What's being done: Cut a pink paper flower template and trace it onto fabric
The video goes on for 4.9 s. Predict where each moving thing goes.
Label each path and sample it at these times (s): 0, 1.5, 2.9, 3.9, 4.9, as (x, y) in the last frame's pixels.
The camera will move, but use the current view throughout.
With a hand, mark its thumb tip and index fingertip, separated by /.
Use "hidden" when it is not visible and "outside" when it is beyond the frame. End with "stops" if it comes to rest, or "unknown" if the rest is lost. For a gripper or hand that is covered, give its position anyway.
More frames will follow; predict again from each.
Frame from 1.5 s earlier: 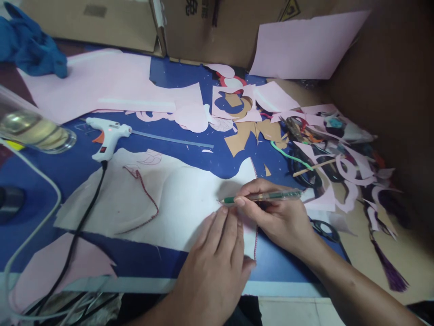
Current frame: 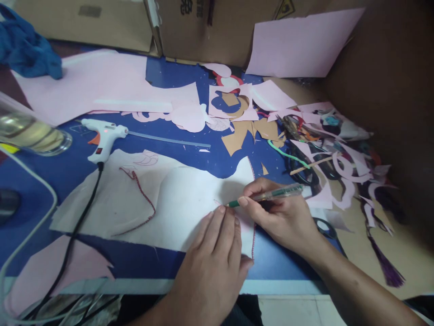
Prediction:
green and clear pen: (264, 197) (276, 189) (305, 201) (277, 203) (277, 203)
right hand: (239, 197)/(242, 204) (254, 187)/(259, 197) (272, 197)/(277, 207) (254, 203)/(258, 210) (255, 203)/(258, 208)

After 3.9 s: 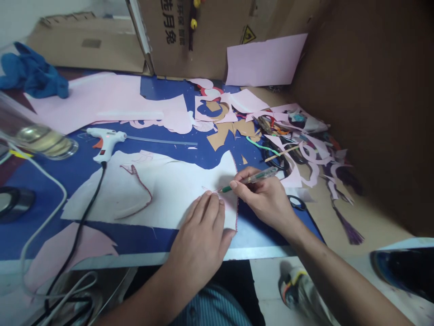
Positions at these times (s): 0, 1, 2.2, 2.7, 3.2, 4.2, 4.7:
right hand: (230, 182)/(235, 189) (232, 182)/(236, 188) (236, 175)/(242, 183) (236, 176)/(241, 184) (231, 182)/(236, 188) stops

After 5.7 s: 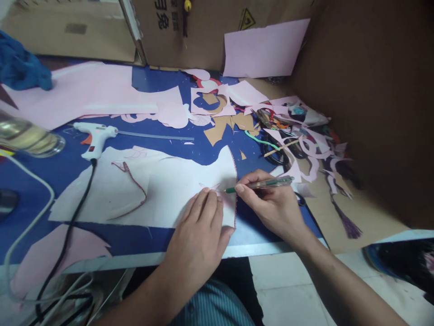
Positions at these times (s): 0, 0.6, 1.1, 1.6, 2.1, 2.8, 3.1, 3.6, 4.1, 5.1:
green and clear pen: (258, 185) (258, 185) (254, 185) (267, 188) (262, 187) (267, 192) (270, 193) (266, 192) (269, 195) (262, 180)
right hand: (236, 185)/(239, 190) (238, 185)/(240, 191) (235, 185)/(238, 192) (244, 186)/(247, 193) (242, 186)/(244, 193) (244, 191)/(245, 197) (246, 190)/(247, 196) (244, 191)/(245, 197) (245, 192)/(247, 199) (241, 184)/(249, 195)

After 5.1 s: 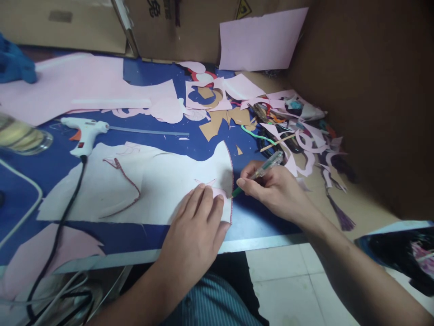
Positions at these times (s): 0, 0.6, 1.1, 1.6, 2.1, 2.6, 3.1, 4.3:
green and clear pen: (257, 175) (254, 173) (269, 183) (266, 221) (265, 222) (265, 224) (267, 229) (265, 225)
right hand: (236, 179)/(244, 190) (236, 177)/(243, 188) (245, 182)/(247, 189) (246, 211)/(243, 207) (245, 213)/(240, 209) stops

